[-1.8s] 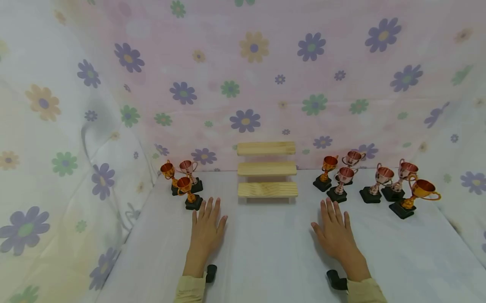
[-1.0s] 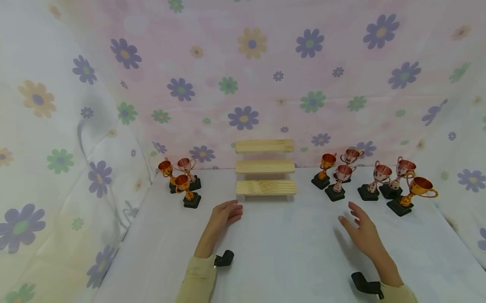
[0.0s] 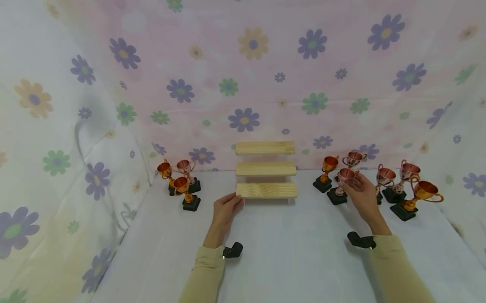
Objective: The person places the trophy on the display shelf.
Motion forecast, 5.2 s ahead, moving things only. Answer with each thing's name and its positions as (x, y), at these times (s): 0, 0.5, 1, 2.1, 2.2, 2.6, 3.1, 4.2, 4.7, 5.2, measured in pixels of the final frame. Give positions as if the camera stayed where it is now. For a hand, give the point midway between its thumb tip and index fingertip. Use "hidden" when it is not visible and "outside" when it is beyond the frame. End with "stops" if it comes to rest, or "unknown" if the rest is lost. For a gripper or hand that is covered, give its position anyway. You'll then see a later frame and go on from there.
small rose-gold trophy: (342, 185) (339, 190) (325, 196) (276, 149) (271, 143) (254, 133) (249, 132) (244, 132) stops
right hand: (340, 175) (337, 185) (320, 186) (274, 143) (268, 136) (249, 125) (243, 124) (237, 125) stops

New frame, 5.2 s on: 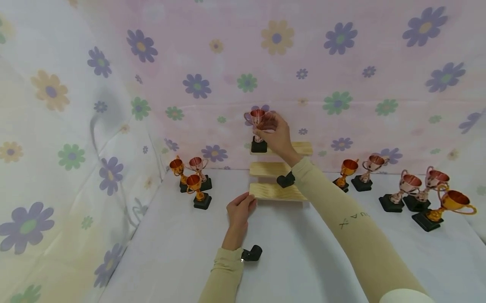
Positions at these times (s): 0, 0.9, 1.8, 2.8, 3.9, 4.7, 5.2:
small gold trophy: (345, 176) (345, 176) (345, 176) (343, 175) (343, 180) (333, 179) (315, 168)
right hand: (253, 125) (328, 154) (340, 170) (337, 163) (338, 169) (327, 168) (311, 156)

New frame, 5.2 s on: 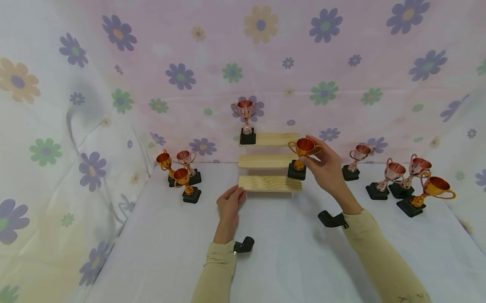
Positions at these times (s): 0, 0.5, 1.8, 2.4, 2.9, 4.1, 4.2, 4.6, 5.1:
small gold trophy: (301, 159) (284, 137) (268, 121) stops
right hand: (298, 148) (281, 125) (262, 109) (261, 110) (261, 111) (349, 144) (360, 147) (386, 161) (390, 166)

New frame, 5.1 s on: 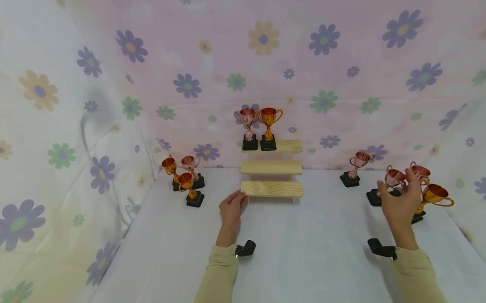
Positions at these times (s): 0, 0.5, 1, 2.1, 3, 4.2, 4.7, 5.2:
small rose-gold trophy: (387, 187) (384, 186) (377, 186) (328, 194) (299, 143) (289, 129) stops
right hand: (389, 174) (383, 173) (375, 177) (325, 187) (298, 135) (285, 122) (290, 131) (334, 150)

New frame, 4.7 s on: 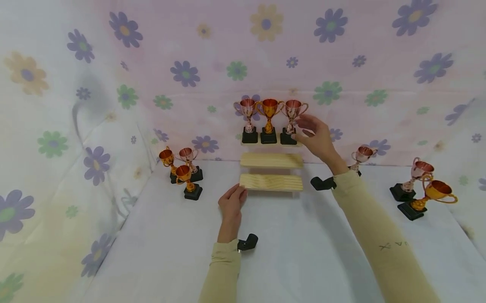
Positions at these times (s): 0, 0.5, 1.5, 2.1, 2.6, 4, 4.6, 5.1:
small rose-gold trophy: (358, 162) (358, 162) (357, 165) (351, 171) (334, 170) (251, 144) stops
right hand: (292, 125) (337, 144) (360, 155) (348, 161) (333, 161) (247, 131) (245, 132) (255, 139)

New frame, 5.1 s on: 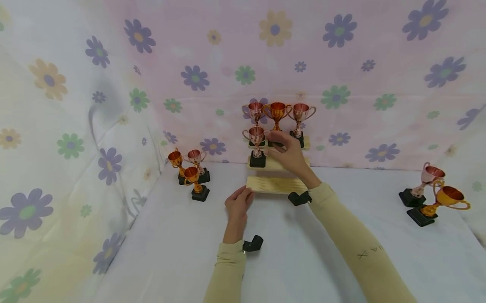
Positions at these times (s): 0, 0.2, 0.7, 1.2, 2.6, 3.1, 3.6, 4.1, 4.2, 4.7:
small gold trophy: (436, 206) (436, 206) (436, 206) (436, 206) (422, 212) (386, 204) (350, 193) (308, 160) (300, 156) (282, 148)
right hand: (262, 141) (275, 144) (366, 157) (474, 186) (417, 204) (381, 199) (343, 187) (302, 152) (294, 147) (274, 139)

